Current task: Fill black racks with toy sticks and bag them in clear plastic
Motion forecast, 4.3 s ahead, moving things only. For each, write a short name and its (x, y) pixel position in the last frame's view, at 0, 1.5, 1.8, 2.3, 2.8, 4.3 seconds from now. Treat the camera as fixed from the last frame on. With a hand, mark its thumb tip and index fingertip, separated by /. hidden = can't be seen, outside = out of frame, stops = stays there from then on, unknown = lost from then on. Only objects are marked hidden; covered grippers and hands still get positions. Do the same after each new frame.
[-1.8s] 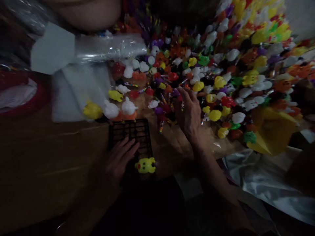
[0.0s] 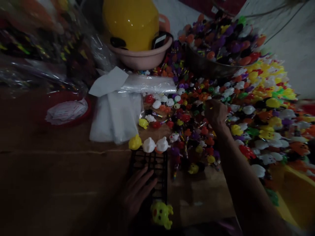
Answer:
yellow red-cheeked animal toy stick: (161, 214) (156, 217) (158, 213) (157, 214) (160, 212) (171, 196)
orange and white toy stick: hidden (190, 156) (180, 164) (177, 148) (180, 149) (175, 141)
left hand: (143, 190)/(156, 180) (144, 209)/(152, 188) (144, 204)/(151, 187) (147, 205)/(152, 186) (144, 204)/(152, 186) (152, 189)/(164, 176)
right hand: (206, 105)/(202, 105) (178, 175)/(178, 175) (164, 172)/(166, 171) (163, 158)/(163, 154) (163, 157)/(163, 154) (207, 163)/(203, 161)

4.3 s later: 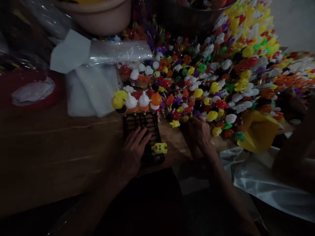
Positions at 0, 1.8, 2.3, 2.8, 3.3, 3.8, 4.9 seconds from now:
yellow red-cheeked animal toy stick: (159, 148) (138, 78) (126, 103) (106, 141) (69, 154) (95, 145) hidden
black and orange toy stick: hidden hidden (162, 135) (158, 135) (156, 134) (138, 115) (133, 117)
black toy stick: hidden (126, 78) (117, 109) (101, 161) (67, 179) (94, 161) hidden
left hand: (143, 146)/(152, 135) (121, 74)/(129, 76) unknown
right hand: (191, 121)/(188, 121) (192, 102)/(187, 109) (165, 143)/(164, 137) (164, 145)/(161, 139) (148, 143)/(150, 139) (123, 126)/(126, 128) (118, 126)/(129, 129)

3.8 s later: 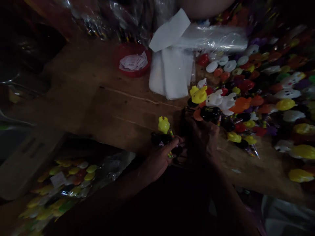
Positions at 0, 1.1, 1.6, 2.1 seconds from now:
black and orange toy stick: (210, 114) (199, 112) (203, 113) (190, 112)
right hand: (188, 119)/(187, 121) (183, 116)/(189, 124) (181, 123)/(183, 126) (182, 119)/(180, 122)

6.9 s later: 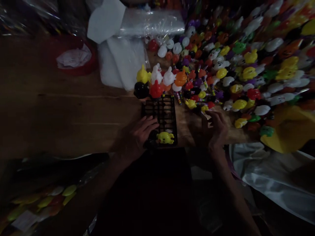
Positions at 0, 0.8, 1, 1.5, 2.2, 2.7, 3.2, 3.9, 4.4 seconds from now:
yellow red-cheeked animal toy stick: (165, 138) (160, 135) (161, 136) (161, 139) (165, 138) (165, 136) (156, 121) (205, 92) (189, 96)
black toy stick: (152, 140) (149, 140) (149, 140) (147, 141) (148, 142) (150, 141) (147, 137) (167, 146) (169, 139)
yellow animal toy stick: hidden (183, 93) (179, 88) (167, 90) stops
small yellow-topped toy stick: (204, 109) (204, 109) (204, 109) (204, 109) (235, 93) hidden hidden hidden hidden
left hand: (154, 134)/(159, 125) (152, 133)/(158, 125) (152, 133)/(157, 125) (151, 135)/(158, 127) (152, 136)/(160, 127) (149, 133)/(158, 126) (161, 131)/(163, 124) (167, 132)/(177, 118) (167, 132)/(173, 120)
right hand: (198, 115)/(197, 110) (169, 105)/(169, 109) (165, 103)/(166, 106) (169, 110)/(168, 104) (234, 94)/(226, 97) (198, 102)/(196, 100) (176, 128)/(172, 123) (187, 113)/(185, 113) (174, 105)/(174, 109)

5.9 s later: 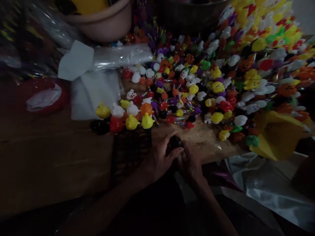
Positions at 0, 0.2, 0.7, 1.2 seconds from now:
black toy stick: (175, 142) (198, 134) (226, 110) (198, 140)
left hand: (179, 148)/(177, 132) (170, 144)/(171, 136) (156, 134)/(160, 132) (173, 127)/(181, 111)
right hand: (179, 149)/(175, 142) (195, 140)/(193, 140) (226, 109)/(230, 102) (193, 133)/(195, 124)

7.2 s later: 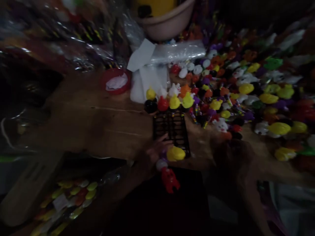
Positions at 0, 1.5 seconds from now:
red and white toy stick: (169, 179) (156, 195)
yellow and purple toy stick: (175, 154) (169, 175)
left hand: (169, 158)/(173, 146) (156, 162)/(166, 155)

